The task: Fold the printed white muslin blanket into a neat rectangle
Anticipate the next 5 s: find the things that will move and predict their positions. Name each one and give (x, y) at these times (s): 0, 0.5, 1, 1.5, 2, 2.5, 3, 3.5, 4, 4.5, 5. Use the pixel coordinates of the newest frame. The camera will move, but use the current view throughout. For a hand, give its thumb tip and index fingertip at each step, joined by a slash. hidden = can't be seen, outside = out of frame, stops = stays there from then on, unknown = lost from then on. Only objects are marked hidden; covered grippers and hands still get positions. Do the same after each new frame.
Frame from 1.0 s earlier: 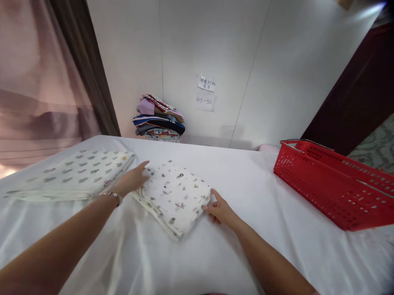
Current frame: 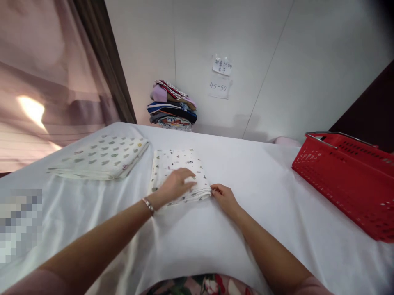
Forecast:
left hand: (194, 180)/(194, 174) (206, 194)/(206, 187) (204, 195)/(207, 189) (203, 197)/(208, 190) (203, 196)/(208, 191) (204, 197)/(209, 189) (204, 196)/(209, 196) stops
right hand: (213, 192)/(208, 190) (212, 191)/(207, 189) (216, 194)/(211, 193) (215, 197)/(211, 197) (214, 197)/(210, 195) (214, 194)/(210, 192) (214, 195)/(211, 194) stops

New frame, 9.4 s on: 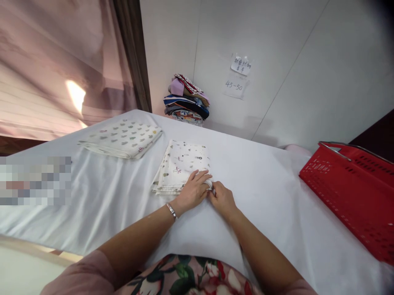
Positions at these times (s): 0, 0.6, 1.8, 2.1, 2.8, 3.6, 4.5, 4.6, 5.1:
left hand: (207, 189)/(209, 191) (165, 188)/(178, 183) (163, 180)/(168, 181) (160, 192)/(165, 188) (160, 185)/(166, 185) (163, 191)/(168, 189) (202, 187)/(203, 185) (202, 187)/(203, 185) (199, 185)/(200, 179)
right hand: (211, 192)/(210, 188) (213, 192)/(211, 189) (213, 194)/(205, 185) (213, 194)/(205, 186) (212, 194)/(203, 186) (215, 192)/(207, 185) (225, 191)/(221, 182) (224, 190)/(221, 182) (218, 192)/(214, 192)

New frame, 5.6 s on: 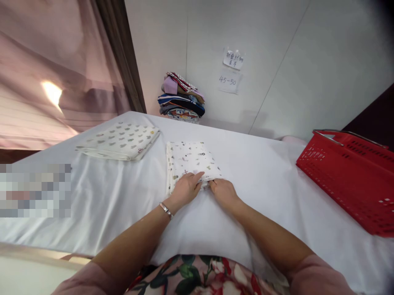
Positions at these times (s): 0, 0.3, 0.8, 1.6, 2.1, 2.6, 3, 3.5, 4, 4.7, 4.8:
left hand: (200, 183)/(203, 174) (199, 183)/(202, 174) (200, 185)/(202, 175) (197, 165)/(194, 156) (196, 192)/(201, 181) (193, 193)/(198, 182) (194, 190)/(199, 183) (206, 190)/(207, 180) (203, 190)/(204, 184) (167, 187)/(165, 194) (172, 185)/(167, 193)
right hand: (211, 186)/(210, 184) (213, 187)/(210, 185) (209, 185)/(207, 185) (210, 190)/(207, 192) (226, 188)/(220, 185) (227, 190)/(222, 183) (223, 187)/(220, 180) (225, 183)/(220, 178) (225, 186)/(220, 178) (221, 189)/(216, 177) (218, 189)/(213, 179)

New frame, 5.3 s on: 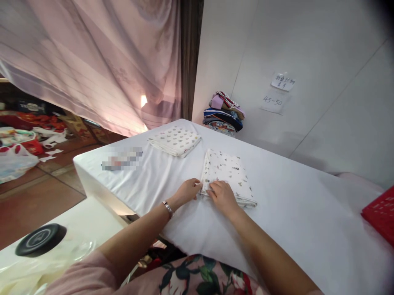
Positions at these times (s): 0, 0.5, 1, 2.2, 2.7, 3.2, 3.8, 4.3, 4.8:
left hand: (202, 185)/(201, 186) (206, 182)/(201, 188) (205, 183)/(203, 183) (201, 183)/(198, 187) (206, 188)/(203, 189) (207, 185)/(204, 180) (206, 184)/(204, 177) (207, 191)/(204, 183) (205, 188)/(203, 181)
right hand: (209, 190)/(209, 192) (213, 186)/(209, 189) (206, 194)/(206, 188) (216, 182)/(216, 182) (216, 183)/(216, 182) (215, 187)/(211, 183) (214, 189)/(212, 183) (225, 180)/(219, 177) (216, 188)/(210, 188)

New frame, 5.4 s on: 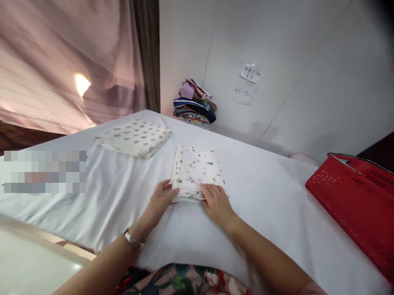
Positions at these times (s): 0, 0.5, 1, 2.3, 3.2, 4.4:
left hand: (179, 187)/(172, 181) (179, 188)/(175, 177) (184, 193)/(179, 181) (187, 183)/(180, 174) (187, 181)/(181, 171) (186, 191)/(179, 178)
right hand: (205, 199)/(198, 186) (230, 195)/(222, 186) (229, 200)/(222, 194) (222, 205)/(217, 198) (223, 207)/(218, 193) (231, 211)/(222, 198)

